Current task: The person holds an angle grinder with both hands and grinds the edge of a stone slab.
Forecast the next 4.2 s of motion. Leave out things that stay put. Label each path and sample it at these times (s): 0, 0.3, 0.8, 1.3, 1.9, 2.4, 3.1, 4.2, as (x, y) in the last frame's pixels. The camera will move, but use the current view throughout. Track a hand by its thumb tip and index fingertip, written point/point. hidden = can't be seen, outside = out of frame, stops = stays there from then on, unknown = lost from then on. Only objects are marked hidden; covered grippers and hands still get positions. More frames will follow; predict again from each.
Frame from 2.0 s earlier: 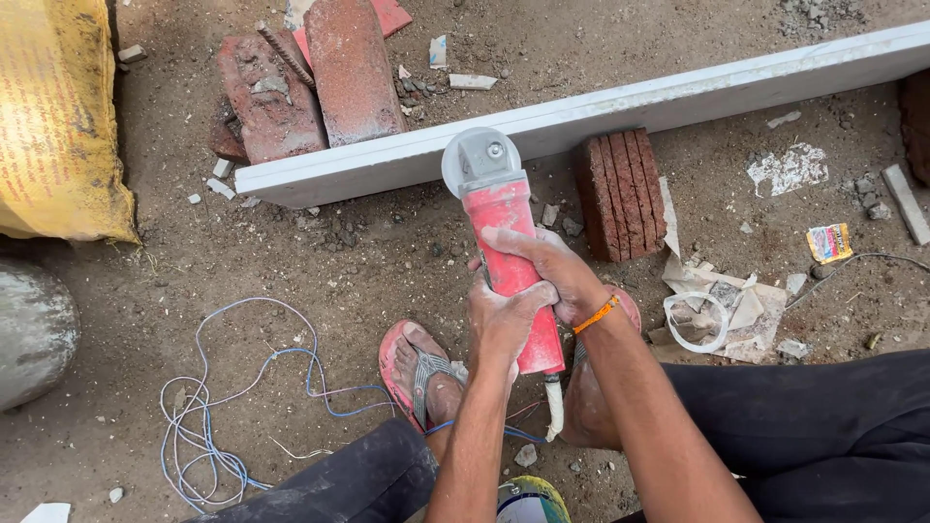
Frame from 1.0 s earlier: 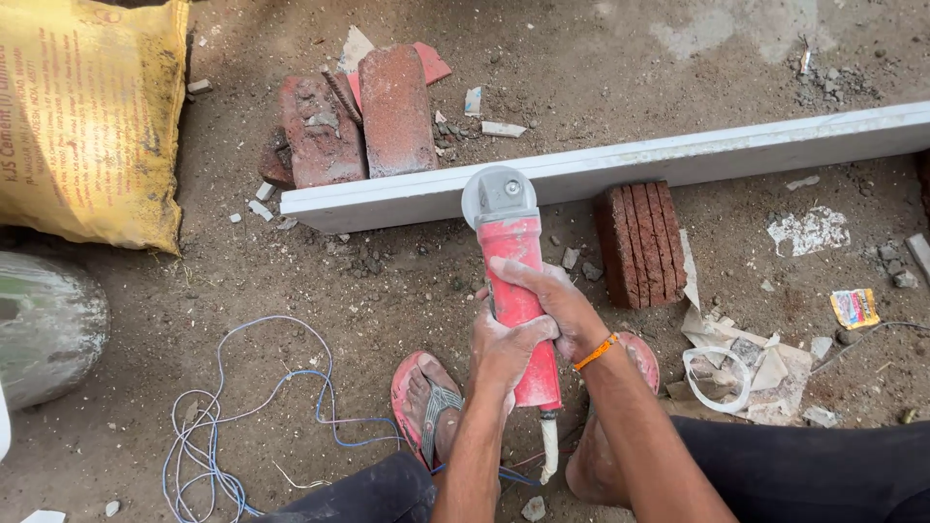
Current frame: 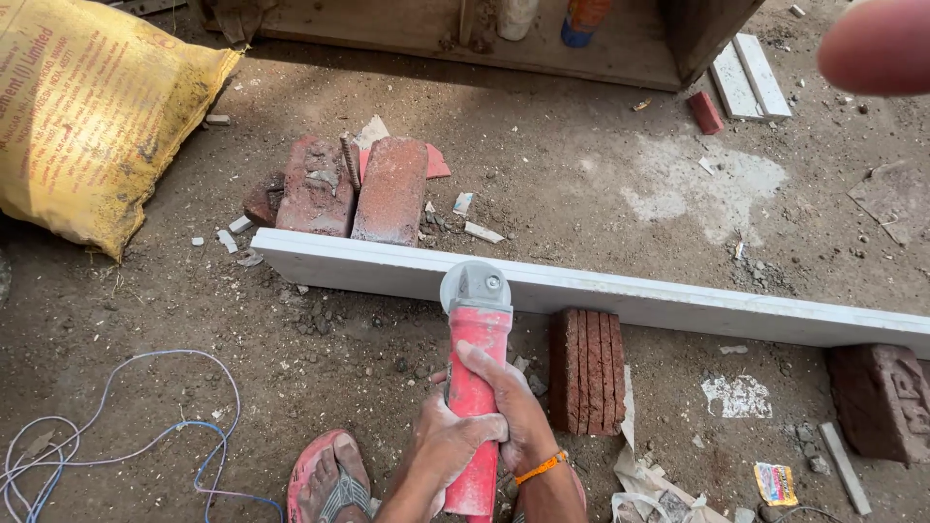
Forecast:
red angle grinder: (475, 381) (456, 382) (452, 381) (458, 381) (472, 388) (487, 387) (474, 382) (486, 376)
left hand: (495, 424)/(477, 387) (488, 425)/(477, 390) (483, 422)/(462, 388) (483, 421)/(473, 390) (498, 428)/(468, 386) (508, 437)/(495, 403) (501, 429)/(480, 389) (506, 429)/(501, 391)
right hand: (464, 347)/(451, 355) (449, 345)/(438, 354) (448, 344)/(435, 355) (451, 345)/(438, 354) (468, 344)/(452, 353) (480, 357)/(464, 362) (469, 356)/(456, 359) (481, 348)/(469, 351)

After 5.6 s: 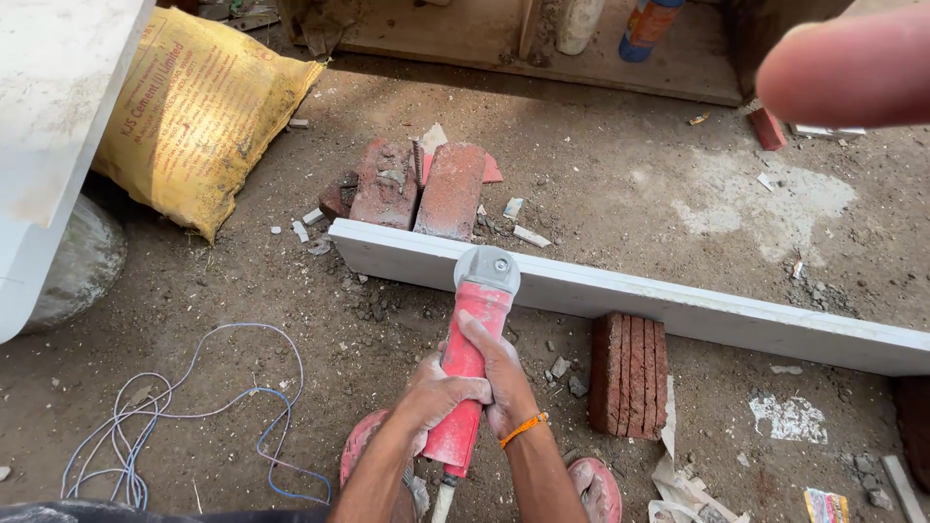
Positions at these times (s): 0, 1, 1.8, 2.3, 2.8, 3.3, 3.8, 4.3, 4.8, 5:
red angle grinder: (468, 354) (519, 343) (519, 364) (464, 360) (481, 359) (525, 364) (515, 361) (508, 362) (481, 359) (529, 369)
left hand: (488, 396)/(479, 366) (518, 355)/(512, 337) (521, 366)/(515, 363) (464, 362)/(470, 358) (492, 367)/(493, 367) (531, 370)/(528, 369) (515, 362)/(514, 371) (510, 363)/(511, 367) (484, 361)/(486, 368) (532, 372)/(525, 374)
right hand: (468, 318)/(457, 327) (517, 317)/(504, 327) (520, 328)/(504, 338) (460, 329)/(448, 338) (478, 331)/(466, 340) (526, 334)/(508, 347) (513, 329)/(497, 343) (508, 332)/(493, 345) (478, 330)/(467, 339) (532, 336)/(513, 349)

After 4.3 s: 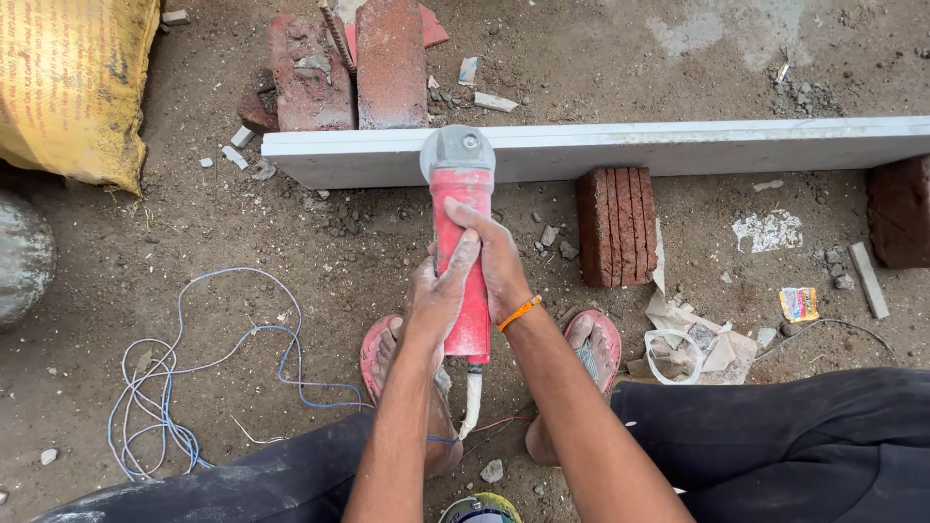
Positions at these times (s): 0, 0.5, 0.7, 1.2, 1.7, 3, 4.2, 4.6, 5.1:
red angle grinder: (462, 238) (433, 242) (485, 240) (385, 247) (450, 246) (435, 243) (554, 251) (581, 253) (597, 249)
left hand: (463, 239)/(468, 242) (435, 243)/(443, 248) (487, 243)/(484, 245) (387, 250)/(403, 256) (459, 253)/(457, 253) (440, 251)/(449, 254) (566, 257)/(556, 261) (588, 261)/(578, 268) (599, 259)/(592, 269)
right hand: (453, 207)/(442, 224) (420, 212)/(413, 225) (481, 205)/(465, 222) (366, 219)/(366, 230) (450, 215)/(437, 228) (429, 220)/(421, 229) (554, 220)/(538, 233) (589, 227)/(570, 231) (602, 223)/(583, 226)

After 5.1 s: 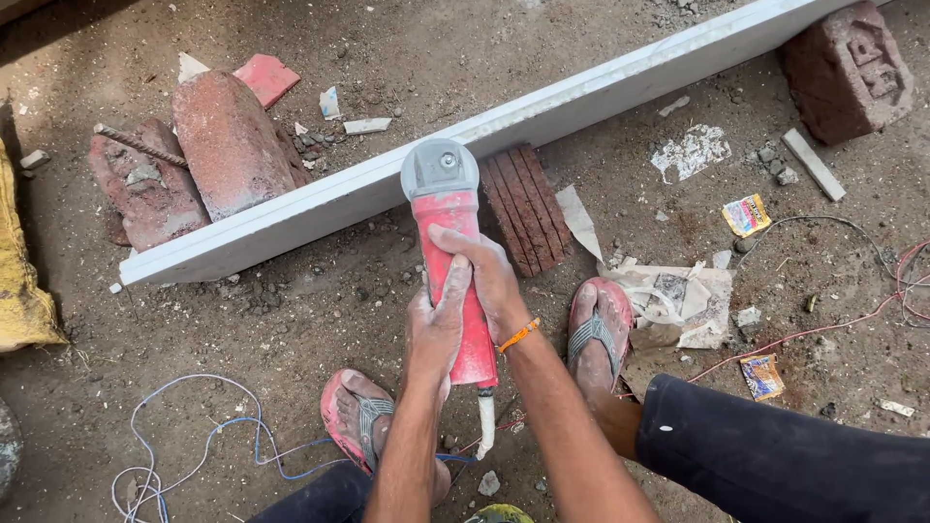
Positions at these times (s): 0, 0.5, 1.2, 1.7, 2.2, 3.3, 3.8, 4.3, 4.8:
red angle grinder: (455, 259) (450, 259) (466, 250) (478, 246) (441, 256) (461, 251) (461, 248) (453, 249) (464, 250)
left hand: (456, 271)/(468, 274) (453, 268)/(466, 272) (469, 256)/(479, 268) (483, 252)/(493, 261) (446, 263)/(460, 275) (467, 254)/(479, 274) (467, 251)/(480, 274) (457, 254)/(473, 271) (463, 251)/(474, 269)
right hand: (441, 236)/(433, 240) (437, 232)/(429, 237) (454, 222)/(447, 232) (468, 215)/(459, 224) (427, 230)/(423, 237) (449, 218)/(443, 233) (448, 216)/(442, 232) (436, 219)/(431, 233) (446, 219)/(439, 234)

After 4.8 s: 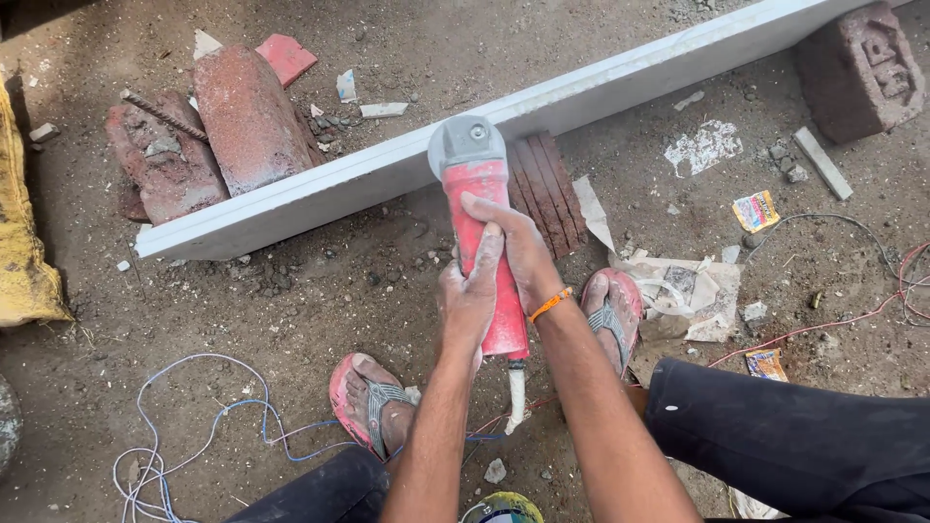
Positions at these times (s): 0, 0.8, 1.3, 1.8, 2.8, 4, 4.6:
red angle grinder: (484, 235) (468, 239) (477, 232) (490, 227) (480, 232) (410, 257) (465, 240)
left hand: (484, 237)/(491, 255) (476, 238)/(485, 259) (484, 232)/(492, 247) (494, 229)/(502, 251) (488, 235)/(496, 255) (413, 261)/(435, 277) (474, 241)/(479, 264)
right hand: (468, 204)/(459, 219) (456, 203)/(449, 219) (464, 198)/(456, 213) (479, 194)/(472, 211) (468, 198)/(463, 215) (386, 229)/(387, 242) (450, 206)/(445, 224)

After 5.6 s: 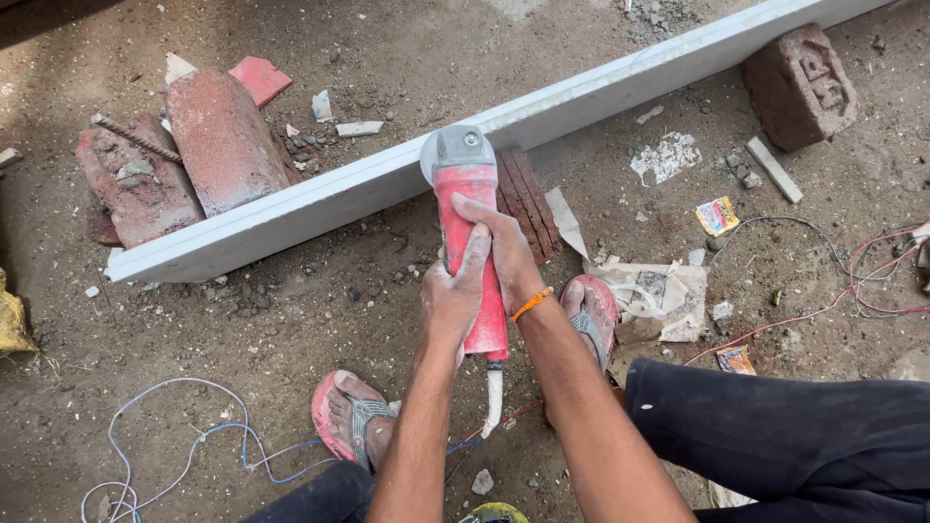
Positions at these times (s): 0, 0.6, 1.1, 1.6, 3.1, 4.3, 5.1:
red angle grinder: (471, 237) (434, 253) (442, 250) (352, 283) (404, 264) (455, 242) (469, 236)
left hand: (480, 235)/(480, 255) (440, 250)/(451, 272) (454, 248)/(455, 267) (355, 284)/(379, 301) (411, 260)/(424, 280) (468, 240)/(465, 253) (480, 230)/(479, 247)
right hand: (462, 202)/(453, 220) (418, 220)/(415, 237) (432, 213)/(426, 230) (327, 254)/(331, 271) (384, 229)/(383, 249) (448, 204)/(439, 222) (460, 196)/(451, 214)

